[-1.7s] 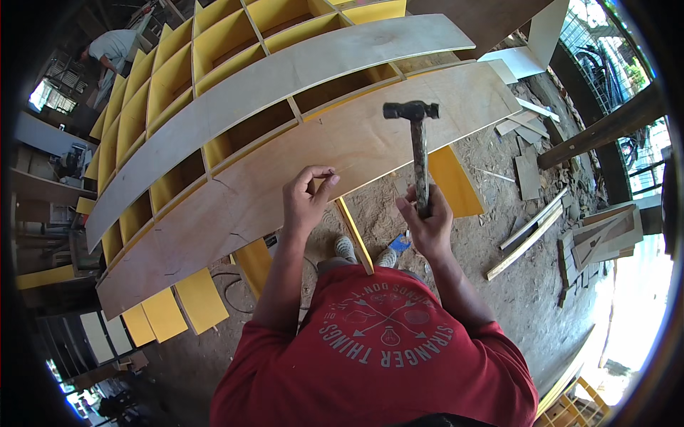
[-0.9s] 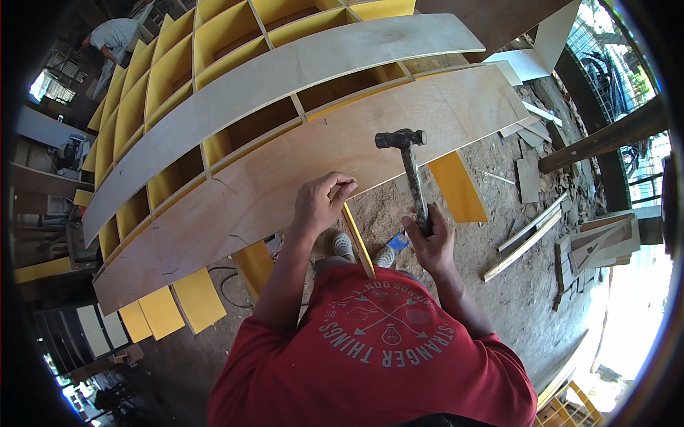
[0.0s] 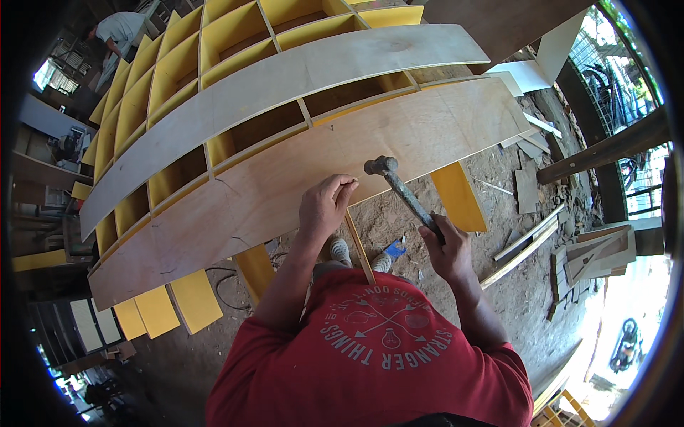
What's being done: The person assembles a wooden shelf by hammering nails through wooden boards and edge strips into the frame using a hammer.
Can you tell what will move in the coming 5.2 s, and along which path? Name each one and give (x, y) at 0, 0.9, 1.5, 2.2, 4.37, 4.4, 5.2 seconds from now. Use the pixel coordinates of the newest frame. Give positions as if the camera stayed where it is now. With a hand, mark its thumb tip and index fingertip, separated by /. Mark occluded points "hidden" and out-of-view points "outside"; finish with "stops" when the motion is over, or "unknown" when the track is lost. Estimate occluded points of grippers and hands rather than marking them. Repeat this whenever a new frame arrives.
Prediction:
ball-peen hammer: (402, 192) (406, 188) (402, 187) (452, 198) (532, 136) (531, 133) (507, 121)
small steel nail: hidden hidden hidden hidden (513, 170) (509, 165) (434, 86)
left hand: (355, 183)/(350, 181) (358, 187)/(350, 183) (360, 185)/(352, 183) (361, 186)/(354, 184) (500, 178)/(499, 175) (499, 174)/(497, 172) (423, 92)/(416, 90)
right hand: (421, 230)/(429, 217) (422, 231)/(431, 217) (421, 227)/(430, 216) (432, 231)/(443, 221) (512, 181)/(519, 178) (512, 177)/(519, 175) (509, 158)/(510, 157)

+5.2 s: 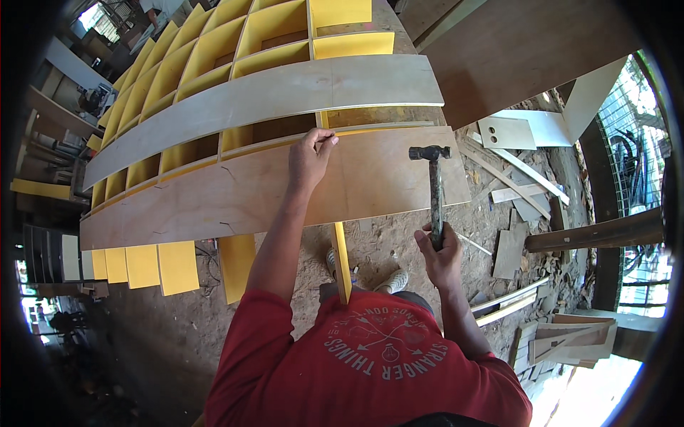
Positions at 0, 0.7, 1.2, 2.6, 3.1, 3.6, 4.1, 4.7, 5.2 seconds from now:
ball-peen hammer: (435, 187) (391, 148) (378, 128) (409, 177) (414, 199) (408, 205) (382, 223) stops
small steel nail: hidden hidden hidden (325, 181) (342, 195) (346, 201) stops
left hand: (335, 138)/(330, 135) (341, 140)/(336, 136) (344, 145)/(335, 130) (322, 180)/(329, 168) (343, 196)/(341, 195) (347, 201)/(343, 199) (349, 205)/(344, 202) stops
right hand: (418, 233)/(427, 231) (402, 190)/(410, 187) (393, 177)/(403, 165) (409, 220)/(415, 220) (413, 241)/(417, 241) (408, 245)/(413, 246) (401, 255)/(412, 243) (400, 259)/(411, 247) (404, 257)/(416, 249)

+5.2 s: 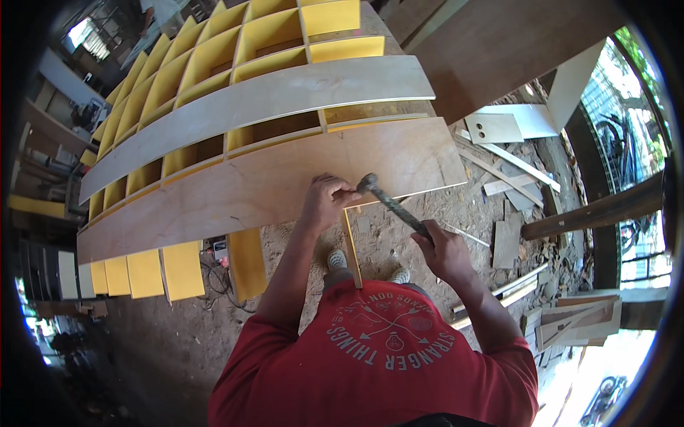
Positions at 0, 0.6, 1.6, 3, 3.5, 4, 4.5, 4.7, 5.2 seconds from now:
ball-peen hammer: (393, 206) (386, 195) (154, 299) (77, 271) (75, 242) (79, 236) (79, 233) stops
left hand: (355, 195)/(352, 190) (320, 272)/(318, 266) (195, 358)/(194, 354) (92, 299)/(94, 298) (90, 240)/(91, 239) (102, 218)/(102, 210) (105, 216)/(106, 213) stops
right hand: (415, 236)/(425, 228) (389, 245)/(394, 239) (175, 329)/(177, 323) (82, 287)/(85, 283) (75, 257)/(79, 255) (77, 247)/(80, 247) (76, 242)/(79, 243) stops

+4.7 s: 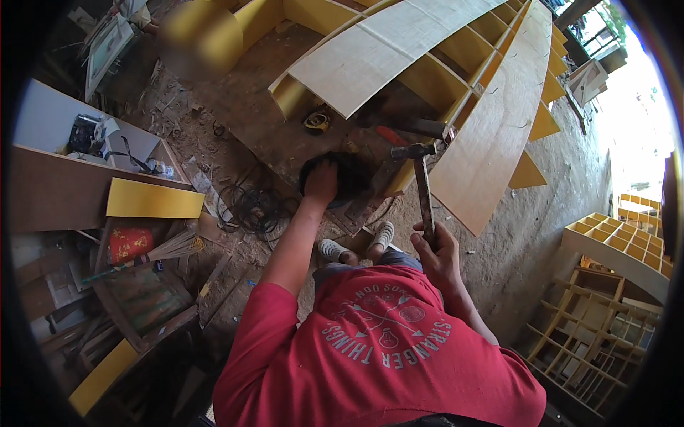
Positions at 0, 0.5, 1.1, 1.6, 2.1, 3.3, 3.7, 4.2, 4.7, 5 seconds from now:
ball-peen hammer: (422, 186) (427, 169) (429, 155) (428, 158) (430, 161) (318, 143) (245, 139) (176, 125) (163, 46) (180, 22)
handful of nails: hidden hidden hidden hidden (324, 175) (316, 194) (234, 200) (185, 171) (160, 88) (157, 59)
left hand: (334, 180)/(333, 169) (341, 188)/(346, 174) (342, 180)/(346, 174) (336, 180)/(334, 177) (325, 164)/(331, 163) (300, 193)/(313, 173) (222, 195)/(228, 186) (182, 172)/(189, 170) (159, 91)/(163, 91) (158, 59)/(161, 60)
right hand: (415, 237)/(418, 229) (421, 219)/(423, 213) (422, 204)/(424, 199) (423, 207)/(425, 202) (426, 209)/(426, 203) (326, 204)/(333, 180) (244, 196)/(249, 182) (176, 169)/(184, 155) (155, 75)/(162, 68) (168, 41)/(175, 41)

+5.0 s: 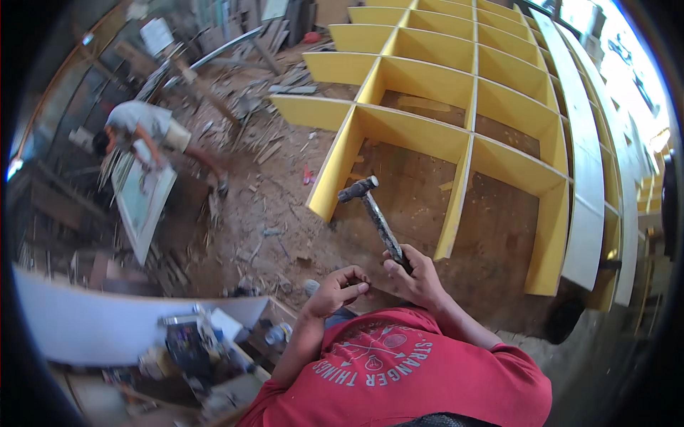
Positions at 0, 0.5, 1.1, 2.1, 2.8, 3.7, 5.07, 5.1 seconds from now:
ball-peen hammer: (377, 218) (351, 153) (353, 120) (344, 119) (348, 125) stops
handful of nails: (358, 283) (238, 208) hidden hidden hidden hidden hidden hidden
left hand: (365, 286)/(368, 284) (240, 196)/(244, 200) (255, 146)/(257, 149) (313, 150)/(316, 152) (308, 149)/(309, 151) (306, 140)/(305, 143) (337, 101)/(339, 105) (341, 96)/(342, 100)
right hand: (388, 263)/(389, 256) (332, 183)/(341, 183) (331, 138)/(336, 140) (318, 127)/(332, 130) (324, 136)/(342, 133) (328, 144)/(348, 142) (325, 142)/(341, 138) (325, 142)/(341, 139)

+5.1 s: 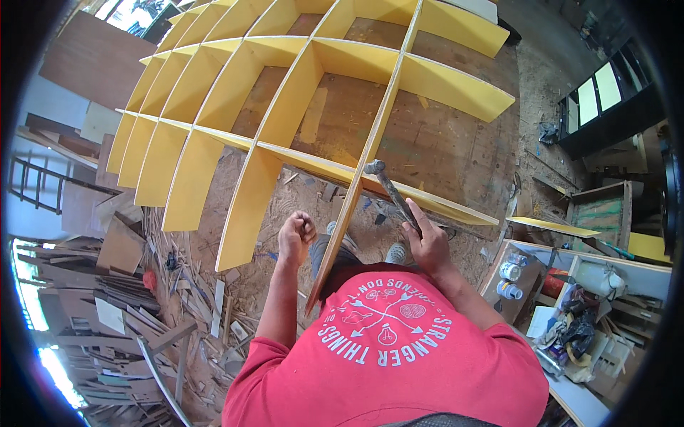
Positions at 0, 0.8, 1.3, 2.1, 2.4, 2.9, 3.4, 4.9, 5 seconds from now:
ball-peen hammer: (392, 192) (389, 156) (408, 145) (415, 140) (406, 142) (354, 147) (348, 148) (342, 139) (316, 116)
small steel nail: hidden hidden hidden (352, 168) (353, 168) (355, 166) (360, 165) (366, 172) (366, 172)
left hand: (300, 219)/(306, 217) (365, 193)/(378, 186) (353, 190)/(377, 183) (349, 167)/(353, 168) (351, 167)/(354, 169) (355, 167)/(359, 171) (358, 167)/(361, 170) (362, 199)/(344, 181) (361, 198)/(346, 180)
right hand: (406, 226)/(411, 199) (389, 220)/(410, 171) (393, 206)/(419, 163) (408, 189)/(428, 153) (417, 185)/(426, 149) (406, 164)/(376, 141) (395, 150)/(370, 137) (396, 143)/(367, 134) (377, 130)/(343, 116)

